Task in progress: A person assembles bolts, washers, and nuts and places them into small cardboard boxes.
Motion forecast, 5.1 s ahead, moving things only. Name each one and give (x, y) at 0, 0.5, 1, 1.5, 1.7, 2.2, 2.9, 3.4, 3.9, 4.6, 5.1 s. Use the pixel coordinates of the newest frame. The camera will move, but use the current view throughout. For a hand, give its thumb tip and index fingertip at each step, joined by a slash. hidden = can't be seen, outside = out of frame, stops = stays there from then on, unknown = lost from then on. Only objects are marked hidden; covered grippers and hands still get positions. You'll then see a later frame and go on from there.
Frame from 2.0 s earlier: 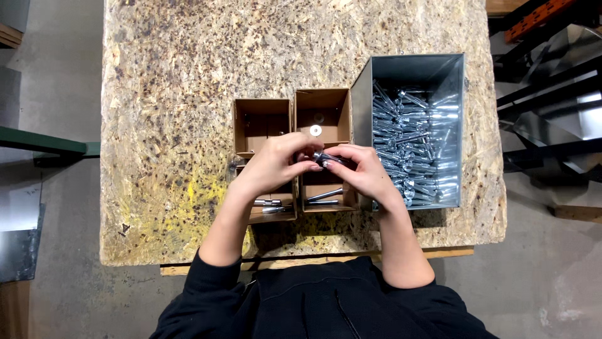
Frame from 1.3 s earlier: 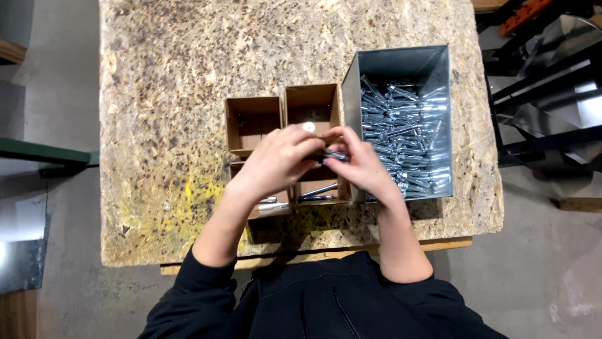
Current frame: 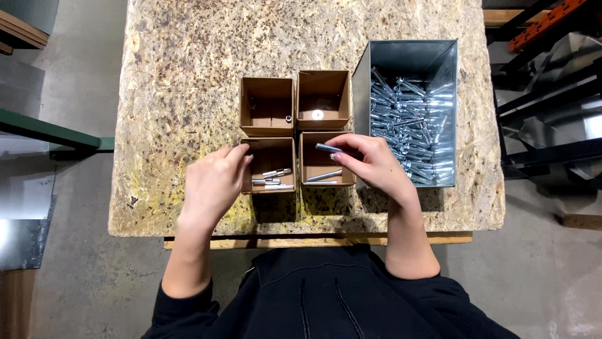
steel bolt: (329, 148) (328, 155) (327, 168) (327, 168) (327, 168) hidden hidden hidden hidden hidden hidden
steel bolt: hidden hidden hidden hidden hidden hidden (399, 150) (382, 162) (298, 168) (282, 170) (294, 163)
small steel nut: hidden hidden hidden hidden hidden hidden (396, 148) (377, 161) (288, 165) (273, 165) (285, 159)
flat steel washer: hidden hidden hidden hidden hidden hidden (393, 149) (374, 162) (291, 165) (277, 167) (290, 162)
metal sleeve: hidden hidden hidden hidden hidden hidden hidden hidden (300, 170) (284, 172) (296, 164)
left hand: (249, 161)/(249, 152) (235, 162)/(242, 158) (230, 161)/(238, 157) (281, 162)/(284, 160) (319, 162)/(322, 163) (381, 161)/(380, 161) (333, 169)/(339, 163) (366, 157)/(371, 145) (281, 156)/(281, 171) (267, 164)/(268, 165) (282, 156)/(277, 154)
right hand: (335, 155)/(328, 146) (332, 160)/(329, 153) (353, 151)/(350, 139) (410, 149)/(406, 144) (418, 163)/(415, 158) (380, 170)/(378, 163) (398, 161)/(395, 152) (386, 167)/(377, 157) (301, 174)/(293, 165) (287, 177)/(278, 169) (295, 169)/(286, 160)

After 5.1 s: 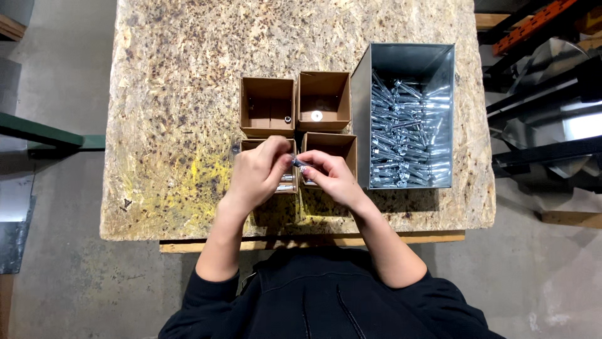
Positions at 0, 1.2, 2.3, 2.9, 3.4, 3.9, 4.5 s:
steel bolt: (301, 164) (324, 127) (361, 128) (334, 148) (325, 148) (340, 148) (321, 155)
flat steel washer: (295, 162) (317, 117) (319, 101) (306, 112) stops
metal sleeve: (303, 165) (324, 121) (362, 121) (329, 145) (279, 160) (281, 171) (281, 172)
left hand: (290, 156)/(284, 155) (273, 100)/(258, 101) (322, 105)/(324, 89) (319, 154)/(326, 137) (265, 168)/(267, 165) (268, 168)/(269, 168) (244, 154)/(247, 151)
right hand: (301, 170)/(293, 161) (322, 130)/(322, 116) (359, 129)/(357, 116) (328, 148)/(322, 133) (332, 155)/(326, 150) (349, 153)/(343, 149) (326, 159)/(325, 154)

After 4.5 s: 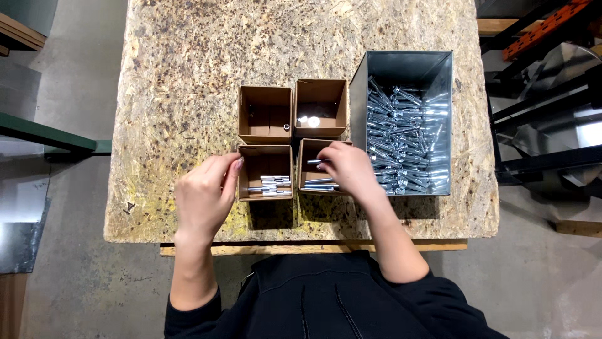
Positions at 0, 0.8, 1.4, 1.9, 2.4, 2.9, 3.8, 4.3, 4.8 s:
steel bolt: hidden hidden hidden hidden hidden (398, 166) (344, 181) (313, 189) (303, 192)
small steel nut: hidden hidden hidden hidden hidden (387, 162) (335, 175) (303, 183) (293, 189)
flat steel washer: hidden hidden hidden hidden hidden (393, 163) (339, 176) (306, 185) (296, 191)
metal sleeve: hidden hidden hidden hidden hidden (401, 168) (348, 182) (315, 191) (305, 193)
left hand: (237, 161)/(240, 158) (239, 160)/(244, 157) (228, 167)/(235, 164) (274, 175)/(279, 172) (369, 180)/(370, 179) (393, 165)/(388, 160) (340, 168)/(334, 173) (300, 185)/(301, 180) (290, 190)/(291, 180)
right hand: (322, 166)/(321, 161) (369, 155)/(368, 146) (320, 176)/(323, 172) (392, 169)/(390, 164) (382, 171)/(382, 163) (400, 171)/(394, 164) (345, 184)/(337, 178) (313, 190)/(306, 184) (302, 196)/(293, 191)

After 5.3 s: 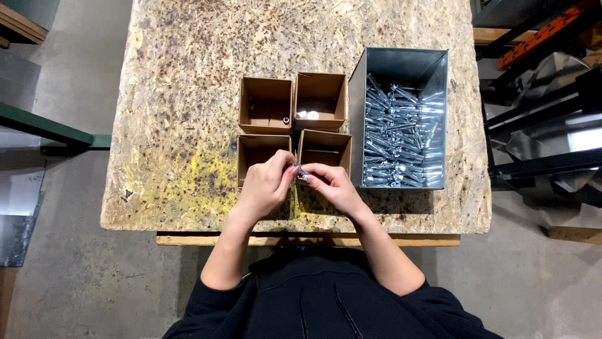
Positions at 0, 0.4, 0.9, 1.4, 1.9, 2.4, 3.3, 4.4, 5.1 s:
steel bolt: (305, 174) (305, 165) (312, 140) (324, 132) (334, 131) (356, 132) (321, 144) (314, 155) (327, 153)
small steel nut: (295, 169) (296, 158) (279, 144) (265, 133) (253, 123) stops
flat steel washer: (299, 171) (300, 164) (307, 142) (319, 134) (325, 134) (317, 124) (303, 109) (303, 109) hidden
metal sleeve: (307, 175) (307, 169) (313, 150) (325, 143) (332, 143) (351, 138) (271, 157) (276, 159) hidden
left hand: (296, 169)/(294, 165) (299, 149)/(287, 161) (278, 117)/(268, 125) (291, 112)/(287, 102) (328, 143)/(335, 131) (323, 109)/(329, 93) (254, 164)/(257, 163) (256, 149)/(257, 147) (290, 168)/(293, 167)
right hand: (304, 176)/(295, 173) (305, 169)/(297, 165) (313, 152)/(306, 146) (326, 141)/(319, 137) (330, 144)/(324, 140) (354, 143)/(348, 135) (327, 157)/(321, 151) (322, 158)/(321, 151) (374, 157)/(375, 148)

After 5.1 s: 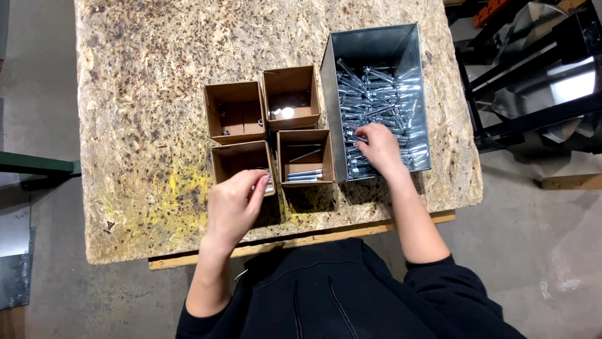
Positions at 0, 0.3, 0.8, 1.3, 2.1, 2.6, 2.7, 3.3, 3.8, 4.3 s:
steel bolt: (357, 138) (342, 146) (300, 167) (284, 161) (279, 164) (280, 163) (281, 163) (281, 158) (289, 152) (292, 153)
small steel nut: hidden hidden (293, 163) (273, 158) (270, 160) (272, 160) (273, 159) (271, 150) hidden hidden
flat steel washer: hidden hidden (296, 165) (278, 159) (273, 161) (275, 160) (276, 160) (277, 155) (283, 149) (286, 149)
left hand: (267, 179)/(270, 176) (277, 177)/(281, 177) (292, 163)/(292, 154) (268, 155)/(270, 152) (268, 160)/(267, 152) (264, 154)/(267, 152) (269, 159)/(272, 153) (272, 144)/(263, 147) (243, 116)/(233, 130) (252, 115)/(247, 112)
right hand: (357, 145)/(356, 135) (357, 145)/(357, 137) (301, 169)/(291, 164) (283, 162)/(276, 157) (282, 167)/(274, 167) (279, 166)/(270, 164) (281, 165)/(272, 163) (280, 159)/(271, 155) (290, 156)/(281, 150) (294, 154)/(285, 148)

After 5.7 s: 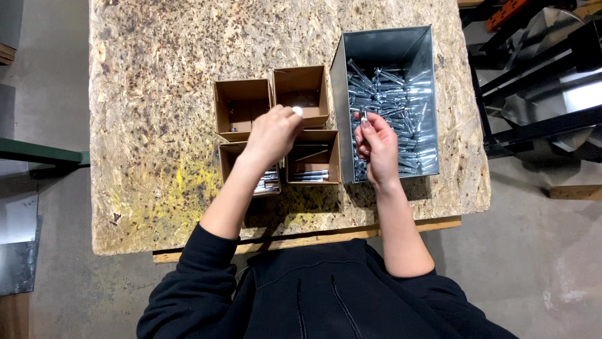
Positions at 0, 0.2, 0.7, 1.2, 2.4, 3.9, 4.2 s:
small cardboard box: (312, 157) (312, 157) (315, 185) (314, 192) stops
steel bolt: (364, 119) (364, 119) (367, 121) (379, 126) (394, 130) (341, 145) (307, 156)
left hand: (296, 125)/(294, 126) (299, 130)/(301, 130) (297, 162)/(301, 161) (318, 141)/(317, 146) (322, 146)/(319, 149) (306, 130)/(306, 128) (288, 158)/(294, 152)
right hand: (364, 121)/(357, 113) (365, 122)/(358, 114) (368, 123)/(360, 116) (380, 126)/(373, 117) (394, 131)/(387, 121) (342, 155)/(338, 142) (299, 162)/(292, 139)

